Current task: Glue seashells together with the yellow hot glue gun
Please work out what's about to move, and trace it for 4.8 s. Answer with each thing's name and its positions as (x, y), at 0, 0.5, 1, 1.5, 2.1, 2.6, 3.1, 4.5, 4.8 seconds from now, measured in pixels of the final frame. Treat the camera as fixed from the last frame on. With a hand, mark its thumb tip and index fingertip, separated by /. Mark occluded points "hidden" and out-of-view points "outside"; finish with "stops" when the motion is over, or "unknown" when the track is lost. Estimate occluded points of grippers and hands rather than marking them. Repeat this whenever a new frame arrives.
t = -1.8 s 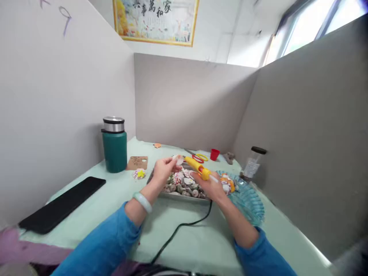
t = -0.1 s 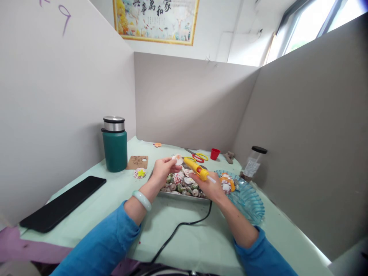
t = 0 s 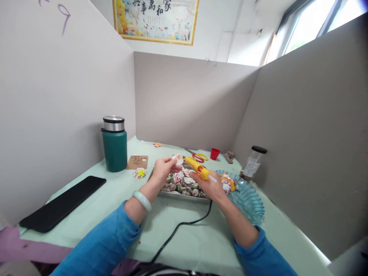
yellow hot glue gun: (198, 168) (198, 168) (199, 168) (196, 169) (196, 169) (198, 168) (181, 175) (180, 184) (180, 184)
white seashell craft piece: (178, 160) (179, 160) (179, 161) (179, 164) (180, 164) (180, 163) (171, 151) (178, 159) (179, 160)
left hand: (179, 160)/(179, 161) (180, 158)/(180, 161) (181, 159)/(181, 162) (181, 159)/(182, 164) (180, 160)/(182, 164) (180, 161)/(181, 164) (172, 150)/(173, 153) (179, 159)/(178, 161) (180, 160)/(179, 162)
right hand: (192, 172)/(198, 181) (192, 172)/(198, 180) (192, 172)/(198, 180) (191, 173)/(196, 180) (191, 174)/(196, 180) (191, 172)/(198, 180) (178, 182)/(182, 177) (191, 183)/(185, 182) (193, 170)/(190, 166)

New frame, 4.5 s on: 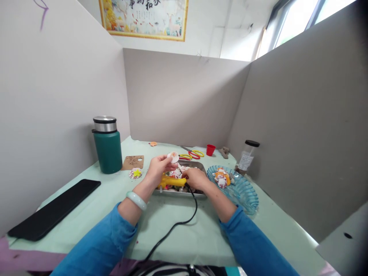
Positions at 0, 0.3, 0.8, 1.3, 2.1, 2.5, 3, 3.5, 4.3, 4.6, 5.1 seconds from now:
white seashell craft piece: (173, 157) (174, 158) (175, 160) (179, 161) (181, 163) stops
left hand: (174, 157)/(173, 159) (175, 158)/(174, 160) (178, 160)/(175, 161) (180, 163)/(178, 159) (184, 162)/(180, 161) (183, 159)/(181, 162) stops
right hand: (187, 180)/(182, 180) (189, 167)/(186, 164) (191, 157)/(190, 157) (188, 159)/(188, 159) (187, 159)/(189, 161) (186, 160)/(188, 162) (187, 159)/(189, 164) stops

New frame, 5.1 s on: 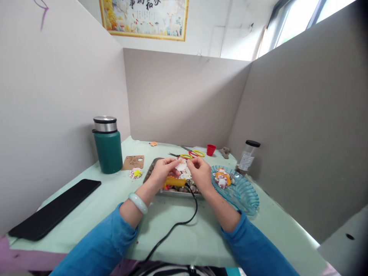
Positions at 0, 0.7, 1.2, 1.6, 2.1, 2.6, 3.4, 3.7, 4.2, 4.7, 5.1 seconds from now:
left hand: (181, 161)/(181, 165) (180, 158)/(181, 161) (181, 158)/(179, 156) (180, 157)/(179, 158) (181, 159)/(180, 157) (179, 157)/(178, 159) (180, 160)/(181, 164) (179, 161)/(181, 165) (179, 160)/(180, 166) (182, 163)/(181, 162) (182, 162)/(180, 162)
right hand: (189, 161)/(190, 166) (182, 163)/(186, 169) (183, 163)/(187, 169) (184, 161)/(186, 164) (189, 159)/(189, 164) (189, 160)/(189, 165) (188, 160)/(186, 161) stops

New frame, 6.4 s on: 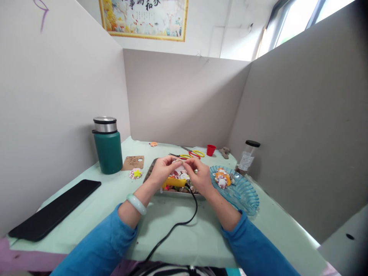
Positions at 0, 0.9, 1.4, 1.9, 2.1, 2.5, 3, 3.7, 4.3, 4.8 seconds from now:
left hand: (183, 162)/(182, 163) (180, 160)/(179, 160) (181, 159)/(181, 164) (182, 161)/(180, 163) (183, 162)/(181, 164) (185, 165)/(181, 168) (186, 166)/(183, 168) (186, 166)/(184, 168) (177, 157)/(178, 160) (180, 161)/(179, 160)
right hand: (185, 164)/(185, 165) (184, 166)/(185, 166) (184, 164)/(185, 171) (185, 163)/(186, 171) (186, 163)/(188, 169) (186, 164)/(186, 169) (186, 163)/(186, 167) (187, 163)/(186, 167) (180, 167)/(185, 173) (185, 163)/(187, 169)

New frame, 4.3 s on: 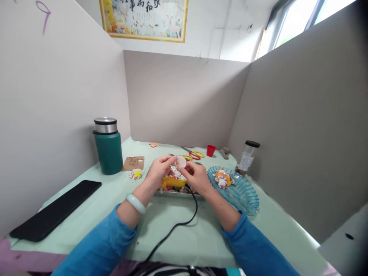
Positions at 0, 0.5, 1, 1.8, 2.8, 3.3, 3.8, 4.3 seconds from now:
yellow hot glue gun: (175, 182) (175, 182) (175, 182) (175, 182) (175, 182) (174, 179) (199, 148) (189, 158)
white seashell craft piece: (181, 162) (179, 160) (179, 162) (180, 168) (176, 163) (162, 152) (160, 151) (163, 154)
left hand: (177, 158)/(178, 161) (180, 161)/(179, 160) (181, 161)/(180, 165) (184, 168)/(185, 168) (181, 165)/(177, 163) (168, 151)/(167, 152) (165, 150)/(161, 150) (169, 152)/(165, 153)
right hand: (179, 168)/(185, 173) (185, 163)/(187, 169) (185, 164)/(187, 171) (187, 164)/(190, 171) (187, 161)/(187, 170) (180, 182)/(182, 181) (195, 157)/(193, 152) (185, 166)/(183, 162)

